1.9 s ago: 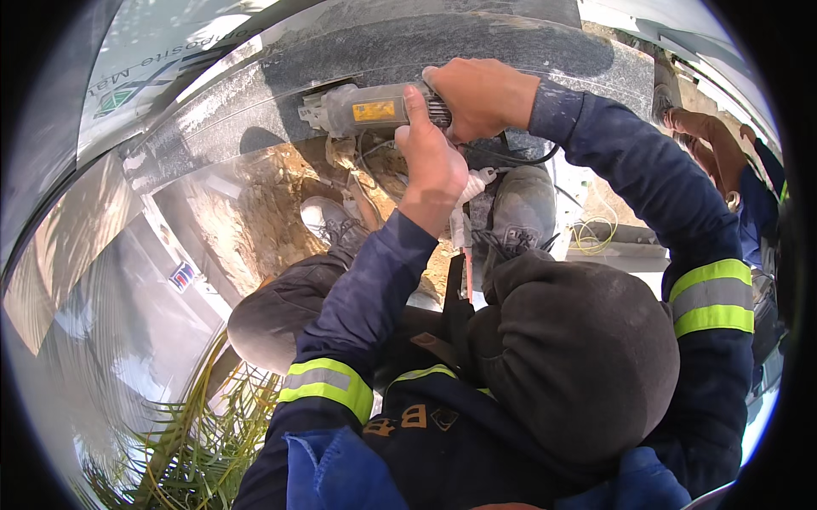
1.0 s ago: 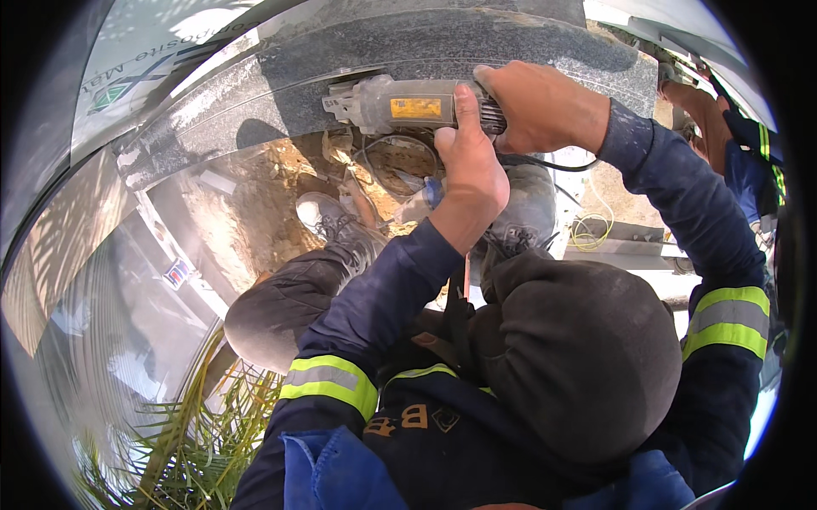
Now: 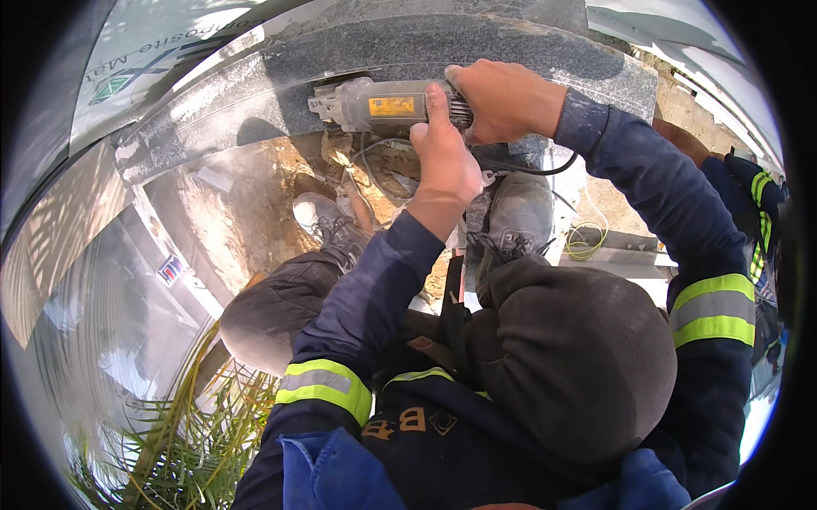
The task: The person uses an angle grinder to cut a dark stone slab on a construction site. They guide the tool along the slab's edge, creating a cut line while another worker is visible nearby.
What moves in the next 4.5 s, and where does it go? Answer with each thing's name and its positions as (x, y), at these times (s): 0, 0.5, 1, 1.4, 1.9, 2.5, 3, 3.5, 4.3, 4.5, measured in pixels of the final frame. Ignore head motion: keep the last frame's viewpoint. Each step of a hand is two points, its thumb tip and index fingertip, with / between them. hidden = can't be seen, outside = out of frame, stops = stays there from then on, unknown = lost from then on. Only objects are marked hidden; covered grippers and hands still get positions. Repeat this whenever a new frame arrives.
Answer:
grey angle grinder with yellow label: (392, 106) (417, 108) (423, 111) (401, 107) (413, 103) (397, 103) (417, 105) (447, 108) (444, 107) (420, 102)
left hand: (427, 83)/(452, 96) (453, 87)/(475, 107) (421, 92)/(430, 93) (400, 87)/(417, 90) (414, 86)/(436, 86) (400, 81)/(422, 79) (419, 84)/(441, 85) (449, 86)/(469, 89) (448, 87)/(465, 89) (424, 82)/(440, 84)
right hand: (469, 133)/(468, 91) (498, 138)/(496, 94) (514, 139)/(507, 99) (492, 132)/(480, 86) (495, 119)/(479, 85) (477, 111)/(466, 86) (499, 114)/(486, 87) (527, 121)/(512, 90) (525, 119)/(510, 90) (500, 109)/(483, 81)

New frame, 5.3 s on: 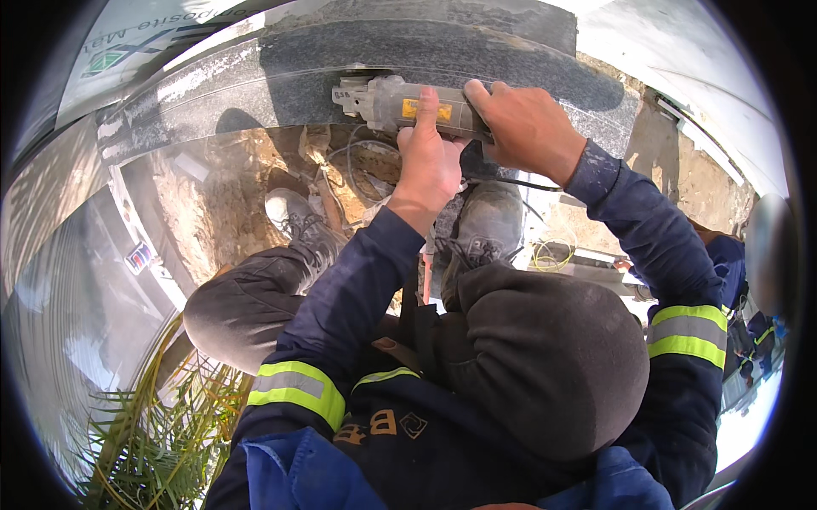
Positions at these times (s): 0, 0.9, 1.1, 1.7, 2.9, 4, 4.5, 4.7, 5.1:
grey angle grinder with yellow label: (417, 108) (451, 118) (440, 115) (438, 113) (456, 119) (425, 109) (441, 113) (428, 110) (463, 120)
left hand: (425, 88)/(441, 92) (459, 98)/(468, 100) (447, 95)/(457, 101) (448, 93)/(459, 96) (467, 98)/(474, 101) (436, 90)/(449, 91) (452, 93)/(460, 96) (442, 90)/(452, 94) (476, 99)/(482, 102)
right hand: (497, 128)/(482, 95) (522, 142)/(513, 110) (514, 137)/(503, 107) (515, 134)/(503, 103) (530, 139)/(520, 108) (503, 126)/(488, 96) (515, 131)/(503, 102) (505, 125)/(492, 97) (536, 142)/(524, 108)

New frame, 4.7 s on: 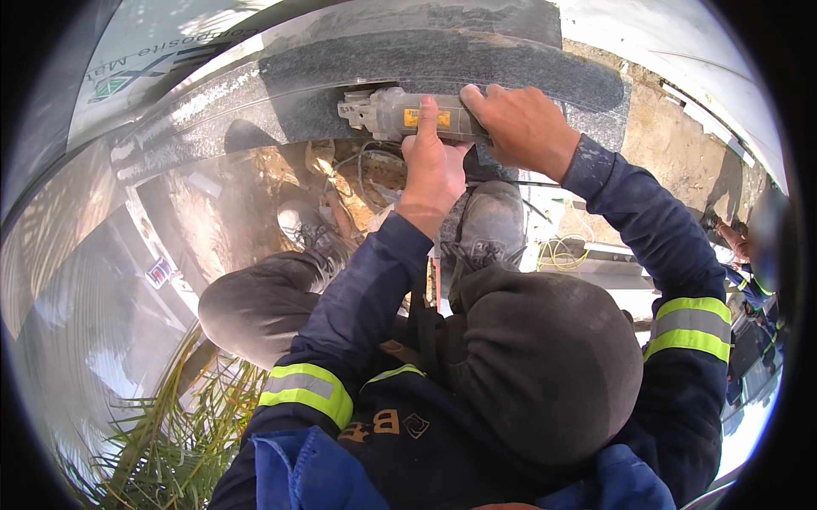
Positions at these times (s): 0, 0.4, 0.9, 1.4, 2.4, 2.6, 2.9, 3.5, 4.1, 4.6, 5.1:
grey angle grinder with yellow label: (419, 117) (453, 124) (469, 127) (438, 120) (474, 127) (448, 120) (471, 127) (446, 119) (484, 129) (474, 124) (465, 121)
left hand: (428, 97)/(442, 99) (461, 103)/(472, 104) (477, 106)/(485, 107) (448, 99)/(458, 101) (486, 107)/(490, 107) (460, 99)/(468, 103) (484, 105)/(487, 108) (455, 99)/(464, 101) (498, 110)/(499, 111) (486, 104)/(491, 103) (477, 100)/(480, 103)
right hand: (497, 125)/(480, 98) (529, 139)/(512, 106) (542, 143)/(526, 111) (513, 132)/(497, 102) (547, 145)/(533, 112) (522, 134)/(507, 103) (546, 145)/(532, 111) (517, 132)/(503, 104) (554, 148)/(541, 114) (547, 143)/(534, 109) (536, 133)/(520, 103)

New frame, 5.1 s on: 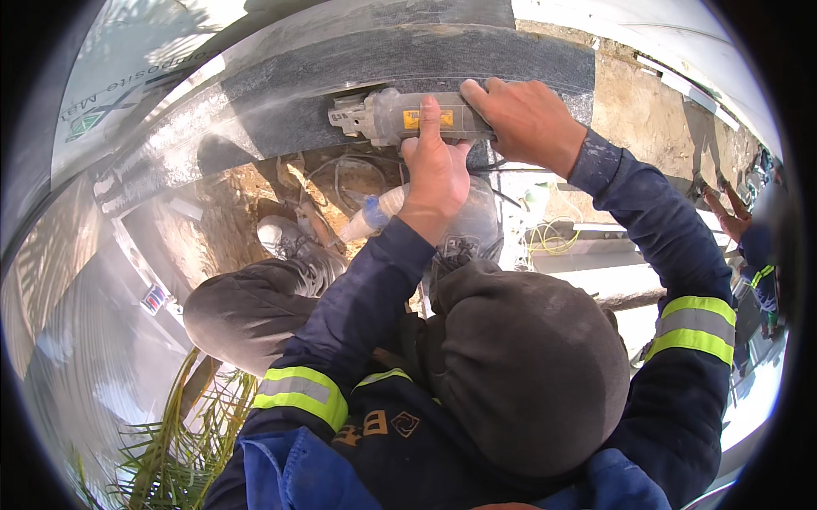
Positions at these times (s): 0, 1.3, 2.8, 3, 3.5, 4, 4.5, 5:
grey angle grinder with yellow label: (419, 119) (438, 118) (442, 120) (457, 119) (439, 115) (480, 120) (475, 120) (447, 117)
left hand: (426, 96)/(435, 98) (443, 96)/(455, 104) (448, 100)/(462, 104) (461, 100)/(474, 104) (448, 95)/(461, 98) (487, 101)/(495, 108) (483, 99)/(488, 102) (457, 98)/(467, 100)
right hand: (496, 121)/(474, 92) (513, 127)/(490, 91) (517, 131)/(493, 94) (532, 136)/(508, 95) (517, 127)/(492, 90) (552, 136)/(531, 98) (549, 136)/(528, 98) (524, 128)/(503, 93)

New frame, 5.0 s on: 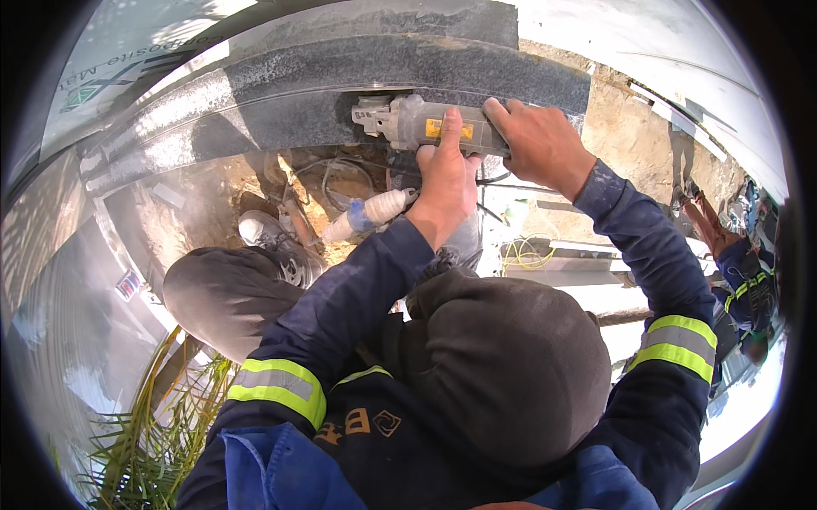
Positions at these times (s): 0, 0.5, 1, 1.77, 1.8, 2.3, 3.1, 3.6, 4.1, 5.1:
grey angle grinder with yellow label: (440, 127) (457, 130) (482, 138) (494, 126) (491, 124) (507, 134) (489, 137) (489, 138) (464, 130) (497, 139)
left hand: (453, 111)/(461, 113) (469, 112)/(471, 117) (495, 121)/(495, 122) (514, 119)/(508, 132) (508, 117)/(504, 130) (516, 122)/(513, 133) (501, 122)/(499, 124) (500, 120)/(497, 125) (481, 114)/(480, 117) (512, 123)/(508, 124)
right hand: (513, 145)/(497, 110) (526, 148)/(511, 114) (546, 156)/(534, 121) (563, 164)/(544, 111) (560, 160)/(540, 108) (564, 168)/(546, 114) (555, 158)/(543, 124) (552, 153)/(538, 119) (533, 143)/(518, 115) (558, 157)/(547, 122)

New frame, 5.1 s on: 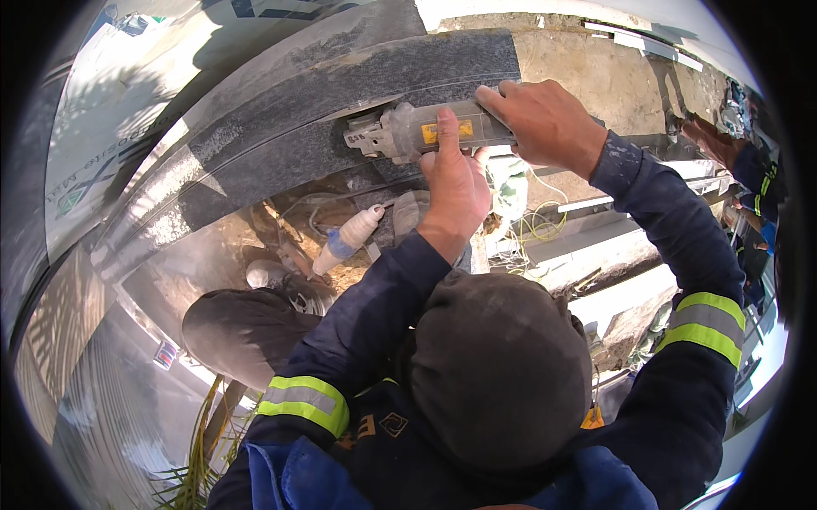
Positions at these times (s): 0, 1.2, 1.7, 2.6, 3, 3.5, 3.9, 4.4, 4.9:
grey angle grinder with yellow label: (437, 131) (418, 132) (426, 129) (435, 128) (447, 126) (473, 124) (444, 123) (476, 123) (462, 123)
left hand: (440, 111)/(446, 111) (423, 109)/(430, 113) (431, 107)/(439, 111) (439, 107)/(445, 109) (451, 106)/(455, 114) (478, 104)/(479, 108) (449, 103)/(450, 108) (480, 105)/(478, 107) (467, 105)/(466, 108)
right hand: (507, 126)/(481, 96) (492, 123)/(466, 99) (496, 121)/(468, 93) (510, 121)/(479, 90) (519, 122)/(490, 91) (546, 124)/(515, 89) (514, 120)/(483, 86) (543, 126)/(514, 89) (534, 128)/(504, 88)

